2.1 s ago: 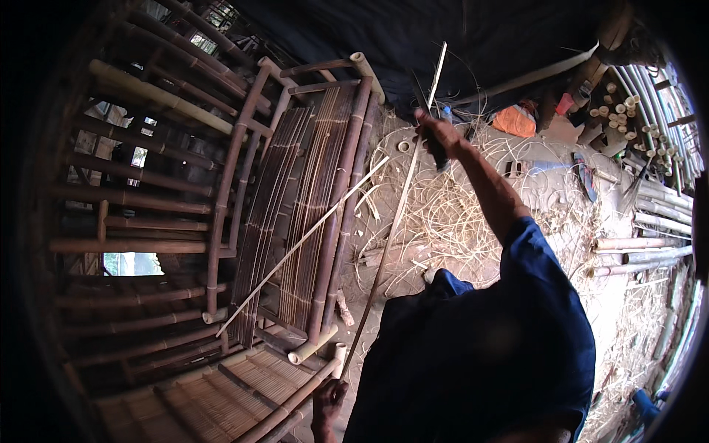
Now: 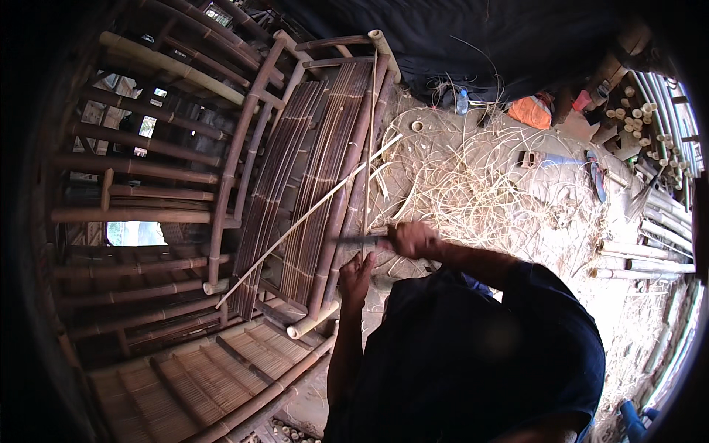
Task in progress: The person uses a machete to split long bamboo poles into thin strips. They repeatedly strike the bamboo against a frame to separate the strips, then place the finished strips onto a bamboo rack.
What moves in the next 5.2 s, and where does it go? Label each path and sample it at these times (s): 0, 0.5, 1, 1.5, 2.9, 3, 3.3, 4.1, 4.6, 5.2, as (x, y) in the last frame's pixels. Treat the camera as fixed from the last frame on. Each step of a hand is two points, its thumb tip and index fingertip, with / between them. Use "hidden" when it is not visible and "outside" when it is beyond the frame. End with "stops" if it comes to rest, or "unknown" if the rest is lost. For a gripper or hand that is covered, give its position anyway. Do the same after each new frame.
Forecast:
machete with dark handle: (363, 240) (429, 91) (337, 209) (396, 117) (370, 221) (364, 201) (327, 192) (493, 259) (513, 264) (538, 256)
long thin bamboo strip: (367, 199) (409, 196) (344, 198) (362, 229) (332, 220) (329, 184) (297, 179) (346, 350) outside (538, 399)
left hand: (371, 261)/(369, 268) (357, 336)/(358, 337) (353, 250)/(364, 251) (353, 322)/(354, 313) (347, 293)/(347, 288) (350, 277)/(345, 269) (315, 281)/(285, 254) unknown
right hand: (384, 233)/(400, 222) (430, 106)/(442, 110) (350, 223)/(367, 213) (398, 127)/(417, 121) (351, 240)/(371, 232) (342, 225)/(351, 233) (306, 223)/(311, 231) (489, 285)/(503, 261) (508, 290)/(516, 271) (532, 282)/(539, 263)

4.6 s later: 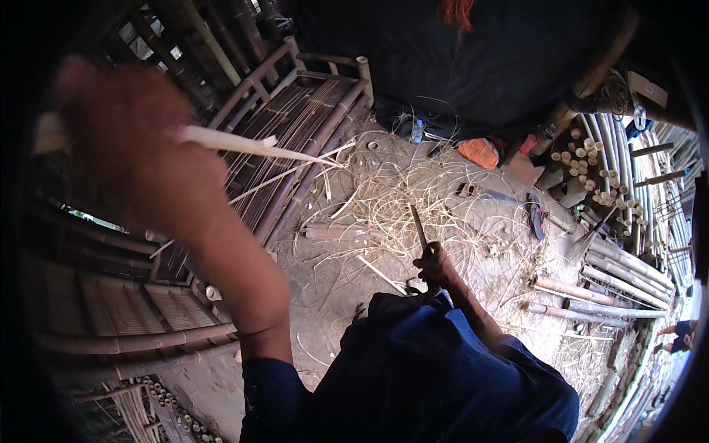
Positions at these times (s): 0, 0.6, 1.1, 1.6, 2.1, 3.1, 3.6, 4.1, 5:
machete with dark handle: (422, 238) (449, 236) (394, 161) (353, 132) (361, 120) (397, 184) (365, 183) (299, 140) (266, 119)
long thin bamboo strip: (227, 142) (350, 99) (375, 120) (383, 116) (393, 120) (377, 135) (252, 280) (245, 219) (231, 152)
left hand: (65, 89)/(129, 119) (295, 27)/(309, 87) (328, 95)/(330, 128) (358, 122)/(352, 151) (377, 122)/(365, 144) (327, 181)/(328, 168) (112, 440)/(115, 433) (169, 385)/(166, 382) (141, 271)/(146, 268)
right hand: (415, 261)/(426, 248) (441, 257)/(451, 246) (412, 206)/(415, 184) (385, 182)/(387, 156) (391, 177)/(399, 147) (391, 198)/(390, 182) (357, 185)/(354, 195) (286, 154)/(288, 157) (256, 130)/(259, 130)

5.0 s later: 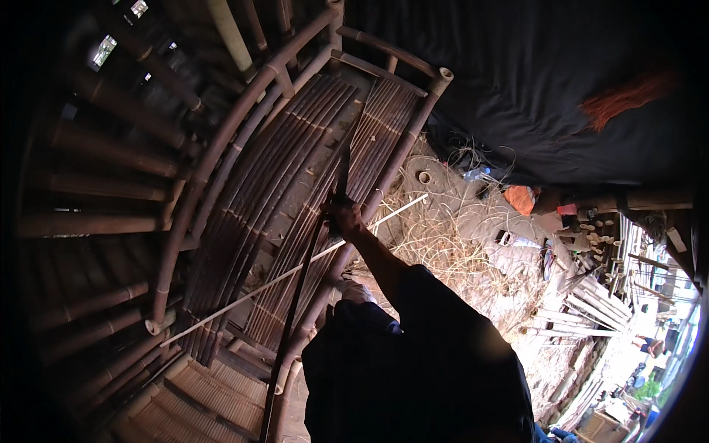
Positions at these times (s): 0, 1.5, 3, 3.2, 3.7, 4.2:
machete with dark handle: (341, 183) (340, 191) (335, 218) (349, 255) (305, 245) (300, 242)
long thin bamboo strip: (305, 266) (281, 272) (263, 286) (277, 279) (273, 299) (268, 283)
left hand: outside (240, 421)/(232, 421) (221, 377)/(217, 376) (233, 368)/(232, 366) (253, 356)/(256, 350) (251, 320)/(257, 316)
right hand: (326, 204)/(327, 198) (329, 222)/(337, 218) (342, 239)/(350, 228) (334, 258)/(345, 261) (302, 227)/(297, 234) (288, 226)/(287, 227)

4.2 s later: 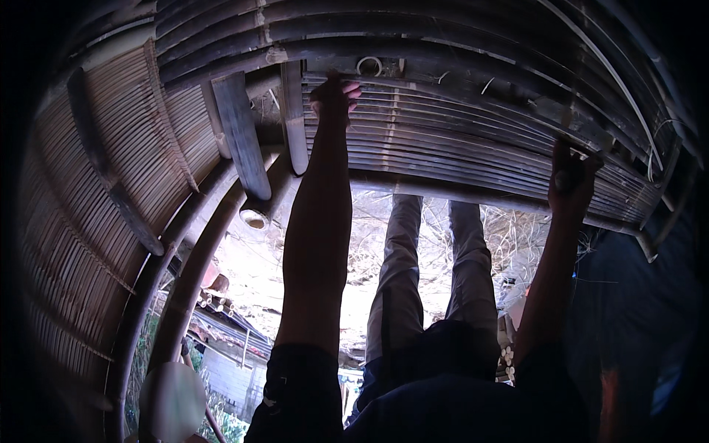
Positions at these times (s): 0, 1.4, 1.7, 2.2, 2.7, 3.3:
machete with dark handle: (566, 172) (477, 297) (549, 336) (560, 359) (504, 420) (514, 412)
long thin bamboo strip: (598, 55) (606, 255) (534, 348) (571, 367) (474, 432) outside
left hand: (332, 72)/(344, 77) (477, 246)/(471, 224) (401, 320)/(406, 303) (499, 358)/(497, 345) (449, 425)/(457, 414) (394, 428)/(414, 428)
right hand: (593, 161)/(583, 144) (462, 299)/(462, 301) (555, 344)/(550, 326) (531, 366)/(538, 357) (483, 424)/(490, 401) (503, 418)/(506, 393)

